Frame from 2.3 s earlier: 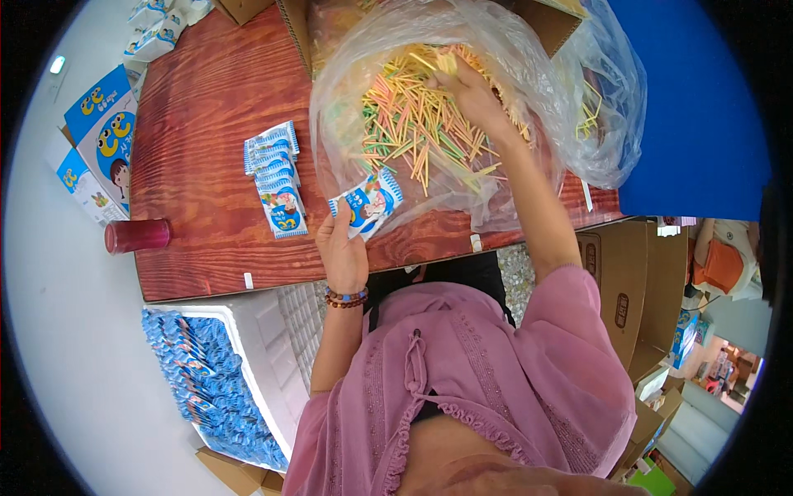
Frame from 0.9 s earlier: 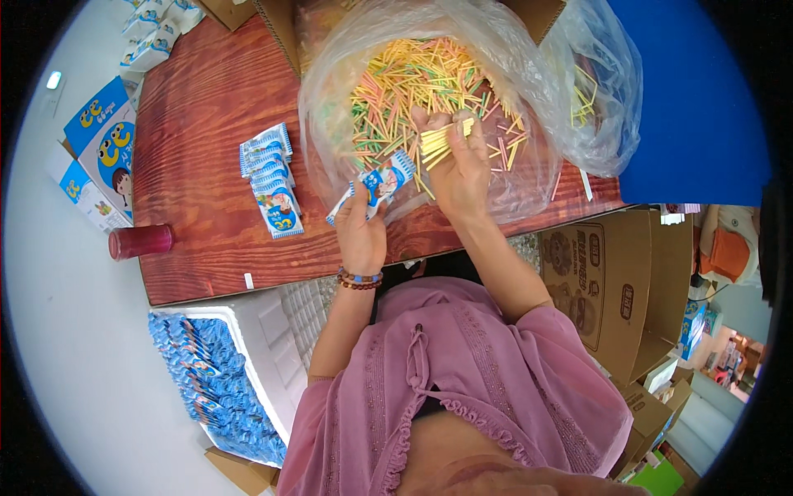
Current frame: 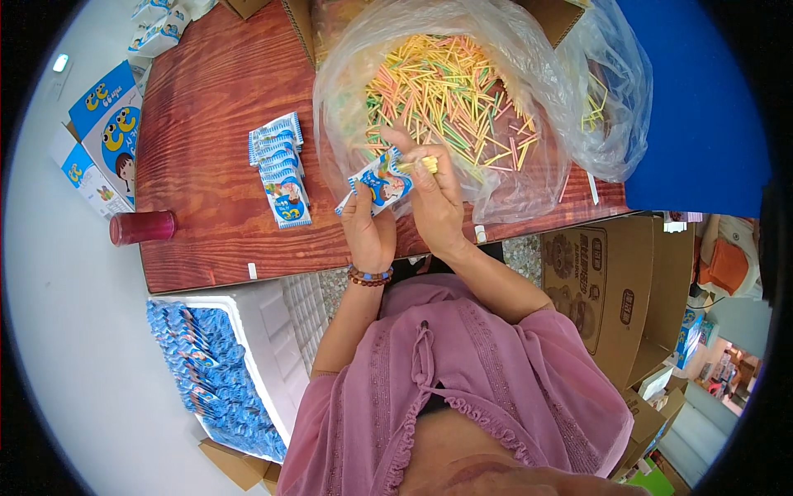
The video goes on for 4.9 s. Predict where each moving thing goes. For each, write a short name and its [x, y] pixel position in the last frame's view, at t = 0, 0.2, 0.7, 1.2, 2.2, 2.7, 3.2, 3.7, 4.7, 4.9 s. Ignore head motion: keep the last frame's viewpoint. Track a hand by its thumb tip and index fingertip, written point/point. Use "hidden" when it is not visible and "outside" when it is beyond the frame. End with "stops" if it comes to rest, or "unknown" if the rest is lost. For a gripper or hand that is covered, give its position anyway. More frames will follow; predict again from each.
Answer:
blue and white candy packet: [379, 185] [371, 185] [364, 188] [362, 191] [316, 203] [291, 206] stops
blue and white candy packet: hidden hidden hidden hidden [356, 216] [356, 216] [365, 201] [369, 195] [380, 193] [374, 191]
left hand: [358, 185]/[374, 174] [357, 184]/[370, 170] [341, 195]/[353, 182] [337, 198]/[350, 181] [308, 210]/[316, 192] [305, 222]/[284, 213] [302, 224]/[279, 216] [350, 198]/[336, 193] [375, 199]/[342, 178] [367, 189]/[355, 178]
right hand: [415, 167]/[403, 156] [390, 190]/[372, 153] [439, 176]/[446, 173] [399, 165]/[396, 142] [325, 198]/[328, 189] [300, 181]/[302, 171] [384, 181]/[380, 165] [383, 169]/[377, 160] [397, 169]/[397, 160] [394, 162]/[394, 160]

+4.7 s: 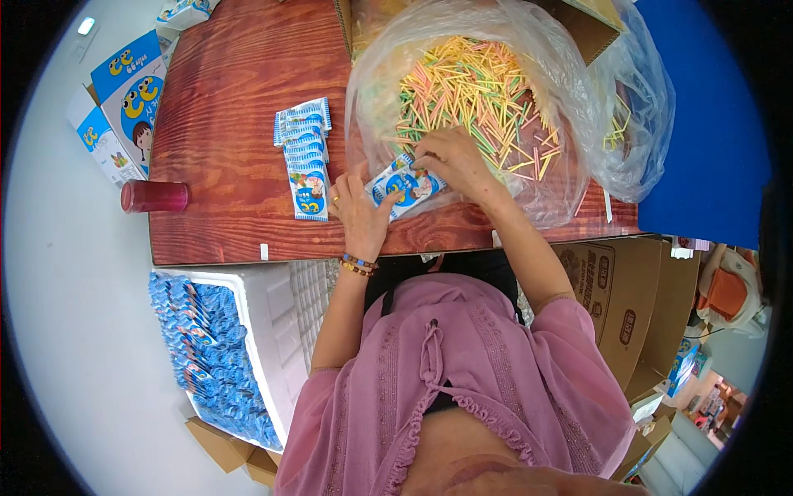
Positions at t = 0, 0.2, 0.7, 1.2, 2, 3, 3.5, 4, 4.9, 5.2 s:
bunch of colored candy sticks: hidden hidden hidden hidden hidden hidden [470, 75] [474, 124] [479, 128] [495, 129]
left hand: [396, 193]/[366, 169] [391, 182]/[379, 169] [384, 174]/[387, 169] [375, 171]/[389, 175] [375, 179]/[387, 184] [370, 181]/[384, 184] [376, 183]/[389, 183] [382, 183]/[393, 180] [381, 184]/[391, 181] [379, 174]/[393, 173]
right hand: [422, 165]/[423, 157] [421, 158]/[421, 156] [422, 166]/[420, 167] [433, 191]/[428, 170] [434, 201]/[422, 192] [416, 71]/[420, 62] [468, 86]/[468, 71] [467, 132]/[464, 125] [475, 132]/[468, 129] [504, 111]/[491, 114]

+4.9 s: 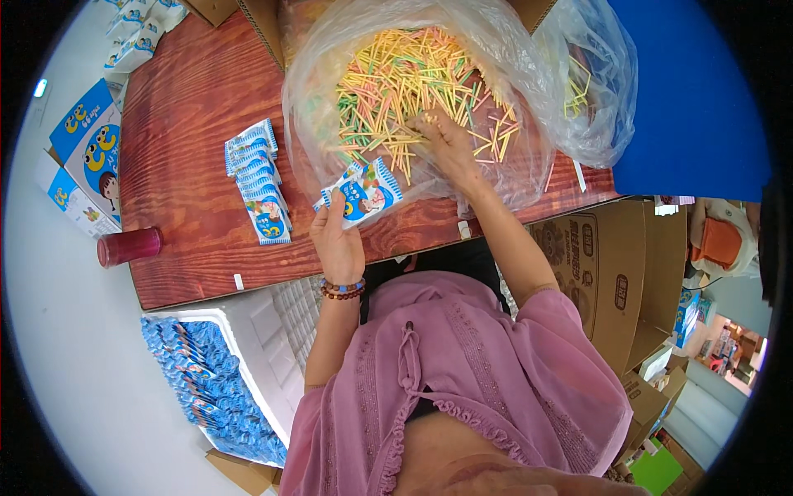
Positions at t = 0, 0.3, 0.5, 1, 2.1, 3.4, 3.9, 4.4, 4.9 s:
blue and white candy packet: [365, 195] [359, 186] [353, 187] [344, 193] [365, 174] [356, 175] [347, 175] [342, 165] [300, 221]
bunch of colored candy sticks: [428, 119] [442, 119] [425, 106] hidden [422, 123] [383, 160] hidden hidden hidden
left hand: [333, 197]/[344, 192] [329, 188]/[344, 184] [325, 189]/[340, 186] [311, 197]/[325, 191] [340, 175]/[353, 171] [337, 175]/[355, 162] [328, 175]/[343, 158] [321, 186]/[322, 162] [307, 225]/[303, 215]
right hand: [423, 124]/[416, 123] [448, 97]/[435, 103] [421, 112]/[417, 116] [383, 146]/[380, 141] [435, 101]/[419, 99] [400, 129]/[365, 107] [362, 160]/[354, 111] [357, 164]/[353, 160] [308, 206]/[311, 205]

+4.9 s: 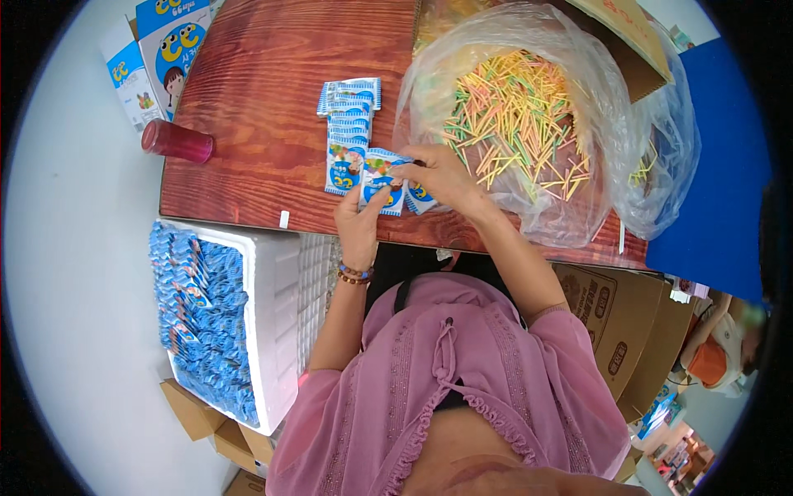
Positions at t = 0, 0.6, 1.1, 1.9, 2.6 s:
blue and white candy packet: [384, 181] [345, 177] [351, 171] stops
blue and white candy packet: [420, 197] [425, 183] [429, 179] [447, 173] [453, 177]
left hand: [385, 189]/[384, 178] [353, 195]/[326, 172] [376, 190]/[353, 167] [431, 166]/[436, 165] [431, 168]/[444, 170]
right hand: [396, 171]/[397, 171] [438, 165]/[438, 146] [454, 157]/[451, 150] [469, 167]/[466, 169] [475, 197]/[465, 184]

